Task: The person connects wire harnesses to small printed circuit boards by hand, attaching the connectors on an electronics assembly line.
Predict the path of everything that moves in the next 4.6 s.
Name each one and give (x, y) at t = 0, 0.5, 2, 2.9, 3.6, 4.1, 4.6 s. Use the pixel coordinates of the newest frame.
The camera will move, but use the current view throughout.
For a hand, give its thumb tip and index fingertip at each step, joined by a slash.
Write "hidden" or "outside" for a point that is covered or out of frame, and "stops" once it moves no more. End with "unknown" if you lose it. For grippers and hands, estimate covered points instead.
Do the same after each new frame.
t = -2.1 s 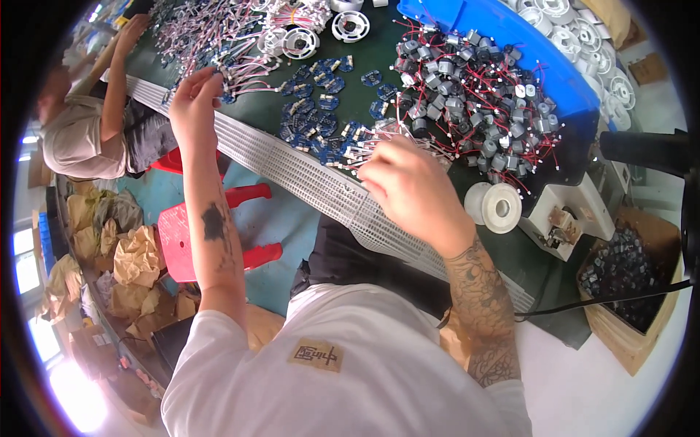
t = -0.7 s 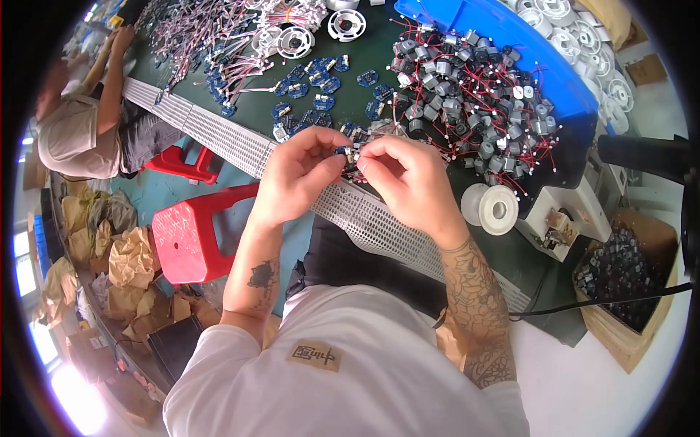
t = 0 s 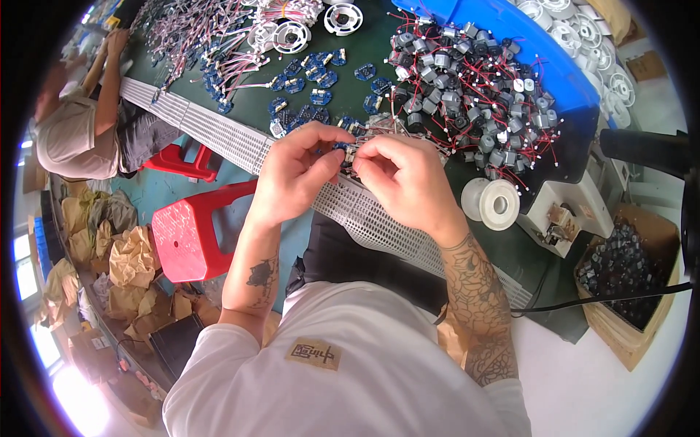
small blue circuit board: (345, 150) (343, 155) (282, 124) (208, 76) hidden hidden hidden
red and white wire harness: (357, 155) (355, 162) (325, 139) (238, 66) hidden hidden hidden
yellow rubber band: hidden hidden hidden (427, 137) (348, 258) stops
small blue circuit board: hidden hidden hidden hidden hidden (316, 103) (342, 147)
left hand: (338, 158)/(347, 141) (339, 161)/(343, 144) (275, 127)/(282, 114) (199, 78)/(200, 71) (306, 115)/(307, 99) (310, 105)/(318, 91) (339, 146)/(347, 136)
right hand: (360, 165)/(367, 163) (362, 166)/(368, 165) (377, 160)/(370, 144) (443, 120)/(442, 104) (348, 127)/(356, 126) (369, 136)/(363, 127) (369, 143)/(368, 135)

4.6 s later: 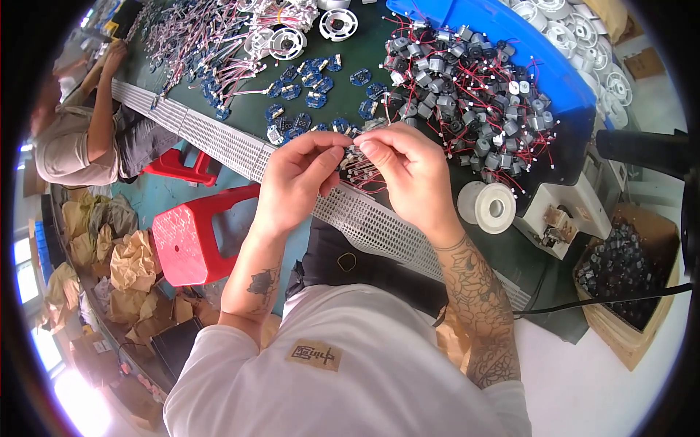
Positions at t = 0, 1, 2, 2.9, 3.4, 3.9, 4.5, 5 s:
small blue circuit board: (338, 153) (337, 156) (265, 126) hidden hidden hidden hidden hidden
red and white wire harness: (371, 162) (361, 161) (296, 131) hidden hidden hidden hidden hidden
small blue circuit board: hidden hidden hidden hidden hidden (275, 109) (319, 144) (344, 161)
red and white wire harness: hidden hidden hidden hidden hidden hidden (384, 154) (370, 172)
left hand: (336, 151)/(343, 141) (331, 164)/(333, 147) (258, 131)/(262, 111) (264, 134)/(268, 121) (259, 130)/(264, 119) (275, 112)/(265, 105) (314, 147)/(315, 136) (340, 166)/(340, 152)
right hand: (365, 148)/(364, 140) (352, 168)/(354, 162) (341, 220)/(331, 197) (354, 255)/(355, 250) (341, 263)/(337, 257) (342, 221)/(341, 213) (376, 151)/(378, 142) (359, 175)/(360, 171)

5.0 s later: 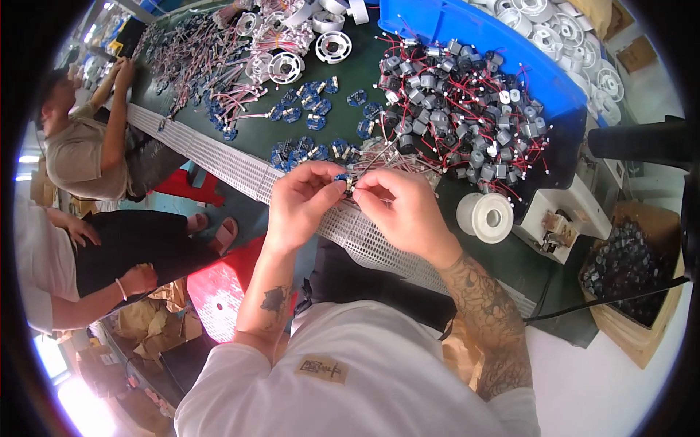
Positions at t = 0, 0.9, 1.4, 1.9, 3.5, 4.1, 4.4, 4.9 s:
small blue circuit board: (343, 180) (344, 185) (224, 103) hidden hidden hidden hidden hidden
red and white wire harness: (369, 190) (369, 193) (247, 93) hidden hidden hidden hidden hidden
small blue circuit board: hidden hidden hidden (324, 185) (344, 188) (348, 190) (349, 192) (273, 141)
red and white wire harness: hidden hidden hidden (388, 176) (368, 197) (373, 199) (370, 196) (312, 129)
left hand: (340, 186)/(340, 172) (338, 192)/(339, 177) (237, 97)/(223, 90) (323, 191)/(325, 174) (340, 196)/(342, 181) (344, 197)/(346, 183) (345, 200)/(347, 187) (268, 144)/(269, 130)
right hand: (358, 194)/(359, 190) (357, 200)/(361, 193) (343, 200)/(351, 197) (364, 173)/(376, 166) (359, 202)/(365, 203) (361, 202)/(366, 203) (360, 203)/(366, 206) (370, 183)/(374, 165)

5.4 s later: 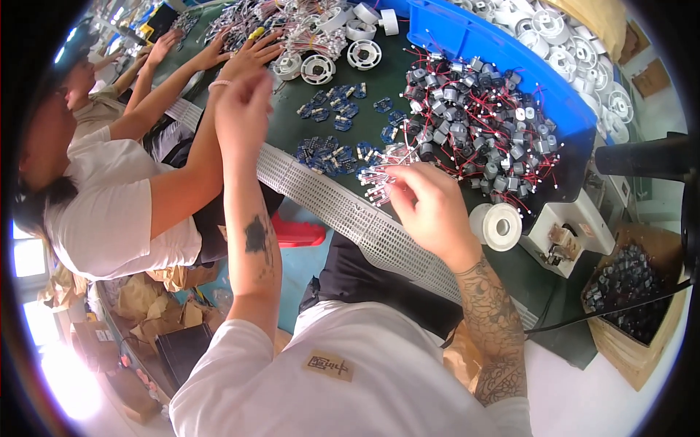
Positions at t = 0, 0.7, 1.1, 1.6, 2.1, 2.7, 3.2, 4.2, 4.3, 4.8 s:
small blue circuit board: hidden (299, 150) (309, 153) (308, 145) (351, 184) (364, 185) (367, 195) (274, 130) (267, 134) (271, 137)
red and white wire harness: hidden hidden hidden (415, 167) (400, 202) (388, 195) (389, 203) (298, 116) (290, 118) (291, 120)
left hand: (268, 82)/(265, 75) (309, 156)/(299, 142) (319, 159)/(309, 143) (312, 148)/(308, 142) (345, 176)/(348, 166) (357, 191)/(360, 178) (359, 200)/(363, 187) (271, 132)/(269, 125) (267, 132)/(260, 125) (318, 175)/(310, 158)
right hand: (392, 188)/(391, 173) (369, 179)/(375, 177) (372, 178)/(372, 172) (426, 155)/(428, 144) (388, 188)/(383, 179) (379, 198)/(385, 196) (380, 206)/(385, 203) (397, 186)/(401, 175) (385, 193)/(386, 183) (393, 149)/(397, 142)

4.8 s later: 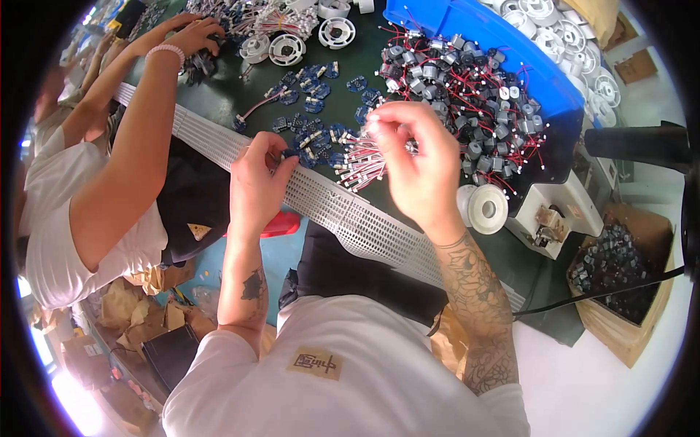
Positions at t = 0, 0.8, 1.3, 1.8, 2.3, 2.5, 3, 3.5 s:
small blue circuit board: (288, 154) (350, 160) (351, 167) (354, 169) (225, 114) (232, 120) stops
red and white wire harness: (383, 131) (373, 174) (371, 180) (371, 180) (253, 100) stops
small blue circuit board: hidden hidden hidden hidden hidden hidden (308, 150) (337, 164)
red and white wire harness: hidden hidden hidden hidden hidden hidden (421, 147) (364, 180)
left hand: (291, 162)/(282, 145) (338, 167)/(339, 150) (336, 177)/(339, 161) (337, 178)/(340, 161) (224, 119)/(216, 111) (234, 125)/(225, 115) (309, 159)/(301, 146) (331, 171)/(333, 153)
right hand: (372, 131)/(377, 124) (358, 177)/(359, 176) (357, 183)/(358, 182) (357, 181)/(358, 180) (356, 181)/(358, 177) (343, 187)/(347, 183) (407, 139)/(410, 128) (351, 181)/(354, 178)

